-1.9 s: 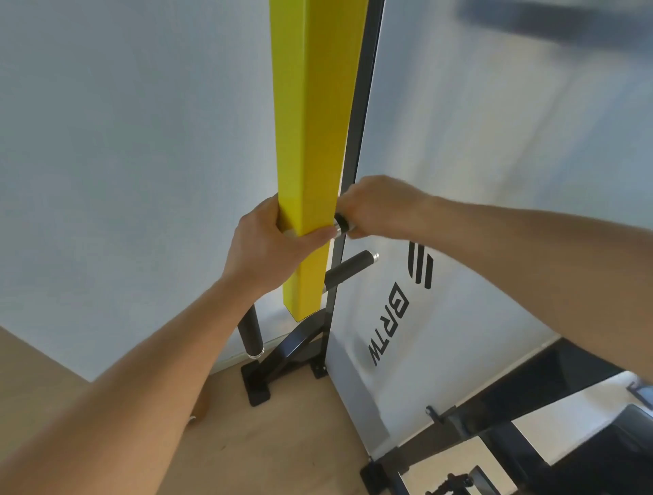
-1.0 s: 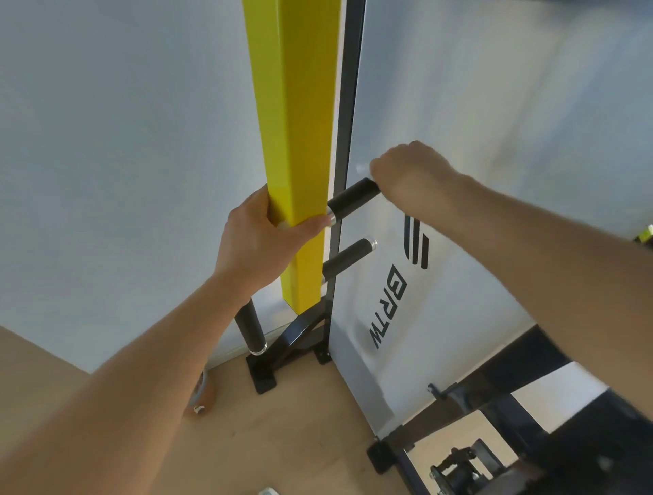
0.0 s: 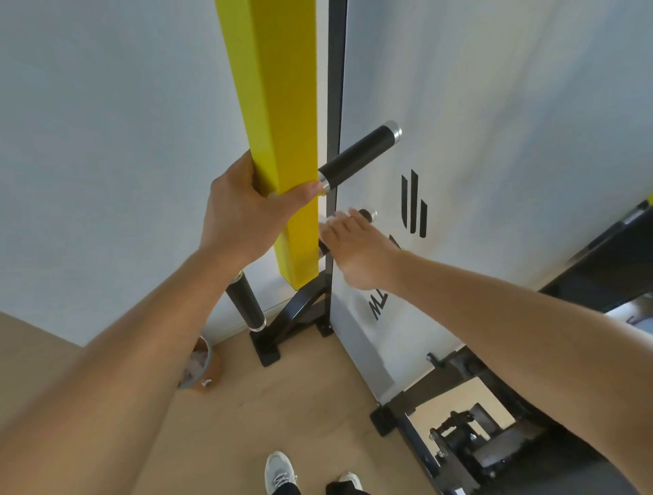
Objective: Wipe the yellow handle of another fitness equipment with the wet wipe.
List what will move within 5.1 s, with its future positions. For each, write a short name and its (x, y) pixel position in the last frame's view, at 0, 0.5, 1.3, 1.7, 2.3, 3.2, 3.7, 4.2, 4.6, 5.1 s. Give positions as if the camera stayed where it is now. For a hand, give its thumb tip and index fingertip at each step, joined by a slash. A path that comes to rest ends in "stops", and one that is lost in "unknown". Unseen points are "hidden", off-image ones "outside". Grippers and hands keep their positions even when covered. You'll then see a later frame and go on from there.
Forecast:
white wet wipe: (331, 220) (328, 264) (329, 270) (333, 268) (333, 268) hidden hidden (372, 334) outside (351, 322)
left hand: (317, 176)/(287, 179) (321, 176)/(290, 179) (324, 179)/(292, 178) (325, 179)/(293, 177) (328, 185)/(298, 176) (328, 182)/(299, 168) (331, 195)/(261, 151) (331, 377)/(298, 323) outside/(298, 491) (340, 357)/(310, 305)
right hand: (345, 262)/(323, 222) (333, 260)/(325, 259) (330, 261)/(335, 261) (346, 274)/(331, 259) (333, 264)/(340, 265) (362, 240)/(368, 235) (370, 247)/(362, 230) (380, 321)/(374, 319) outside/(320, 482) (382, 298)/(367, 304)

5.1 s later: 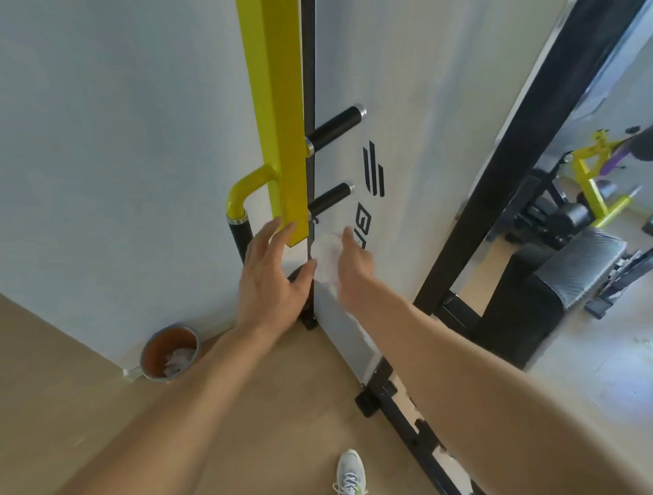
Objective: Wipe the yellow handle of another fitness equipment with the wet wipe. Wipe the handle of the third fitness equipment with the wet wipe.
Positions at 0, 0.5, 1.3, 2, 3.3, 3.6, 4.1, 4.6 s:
white wet wipe: (326, 255) (318, 190) (339, 259) outside outside outside (648, 271) (496, 138)
left hand: (316, 258)/(293, 221) (296, 199)/(258, 167) (331, 286)/(307, 264) outside outside outside outside/(646, 270) (541, 164)/(526, 161)
right hand: (348, 230)/(339, 245) (321, 190)/(315, 200) (362, 246)/(342, 261) outside outside outside (647, 261)/(638, 266) (493, 132)/(498, 134)

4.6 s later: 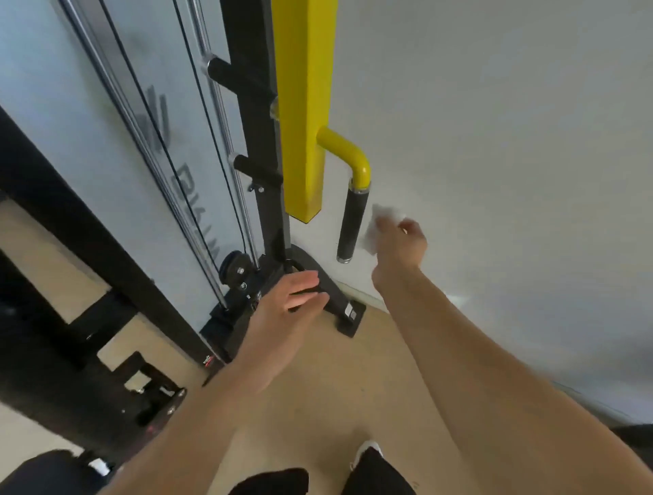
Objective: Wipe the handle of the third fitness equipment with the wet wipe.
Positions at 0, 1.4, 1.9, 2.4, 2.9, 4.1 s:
white wet wipe: (379, 227) (352, 203) (360, 190) (357, 193) (351, 239) (350, 250)
left hand: (325, 292)/(322, 269) (346, 247)/(346, 197) (328, 242)/(324, 185) (329, 195)/(357, 129) (338, 199)/(362, 135) (336, 196)/(362, 128)
right hand: (382, 214)/(385, 224) (342, 198)/(342, 193) (346, 183)/(353, 185) (342, 183)/(348, 192) (330, 230)/(339, 228) (333, 246)/(337, 249)

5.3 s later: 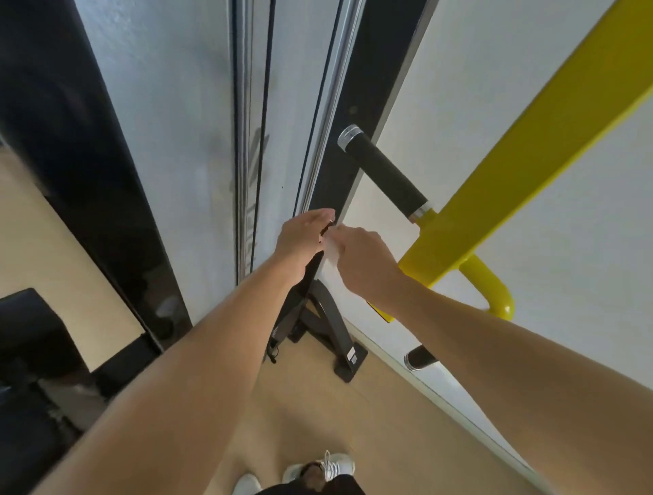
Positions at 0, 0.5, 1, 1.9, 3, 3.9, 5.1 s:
white wet wipe: (331, 247) (348, 246) (351, 253) (359, 266) (366, 150) hidden (389, 187)
left hand: (329, 213)/(334, 211) (338, 217)/(344, 218) (332, 220)/(343, 219) (332, 223)/(341, 223) (353, 130)/(362, 133) (360, 127)/(371, 124) (359, 132)/(370, 131)
right hand: (337, 253)/(331, 246) (360, 275)/(360, 256) (336, 248)/(342, 245) (379, 288)/(379, 266) (361, 172)/(366, 155) (385, 187)/(399, 127) (415, 220)/(413, 187)

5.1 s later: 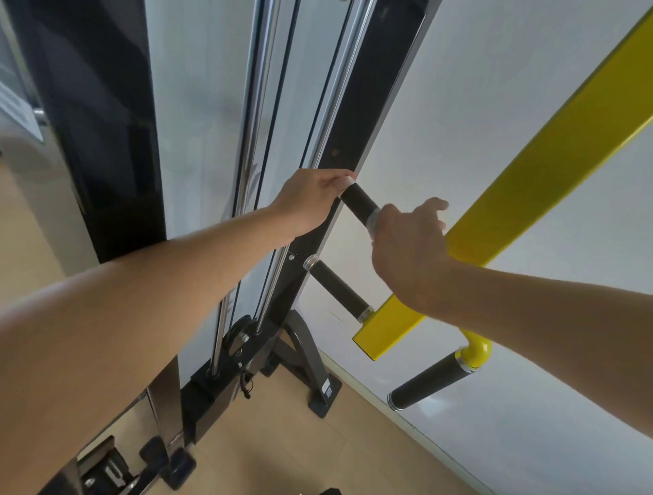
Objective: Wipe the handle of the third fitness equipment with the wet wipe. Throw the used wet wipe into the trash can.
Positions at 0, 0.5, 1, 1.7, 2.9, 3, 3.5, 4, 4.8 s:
white wet wipe: (372, 221) (378, 224) (379, 224) (385, 223) (325, 346) (333, 388) outside hidden hidden
left hand: (348, 175)/(356, 174) (343, 172)/(352, 173) (345, 176)/(355, 175) (348, 177)/(356, 170) (338, 220)/(354, 208) (309, 305)/(325, 294) unknown
right hand: (395, 251)/(393, 222) (379, 246)/(388, 218) (402, 252)/(395, 219) (415, 260)/(407, 223) (332, 347)/(351, 354) (308, 377)/(329, 408) outside unknown

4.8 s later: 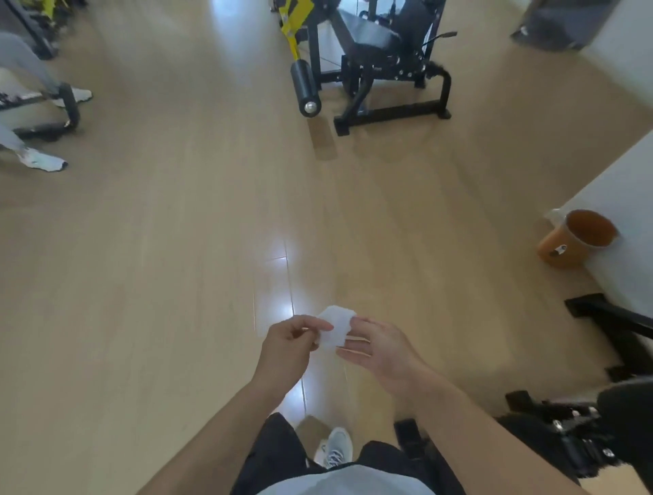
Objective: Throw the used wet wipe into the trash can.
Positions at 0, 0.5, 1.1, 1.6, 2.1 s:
white wet wipe: (336, 326) (371, 172) (511, 119) (575, 91) (616, 149)
left hand: (310, 337)/(332, 332) (367, 164)/(371, 167) (502, 121)/(504, 117) (572, 87)/(574, 89) (626, 125)/(630, 123)
right hand: (348, 321)/(339, 323) (373, 169)/(371, 175) (510, 117)/(510, 123) (570, 89)/(568, 94) (612, 147)/(612, 151)

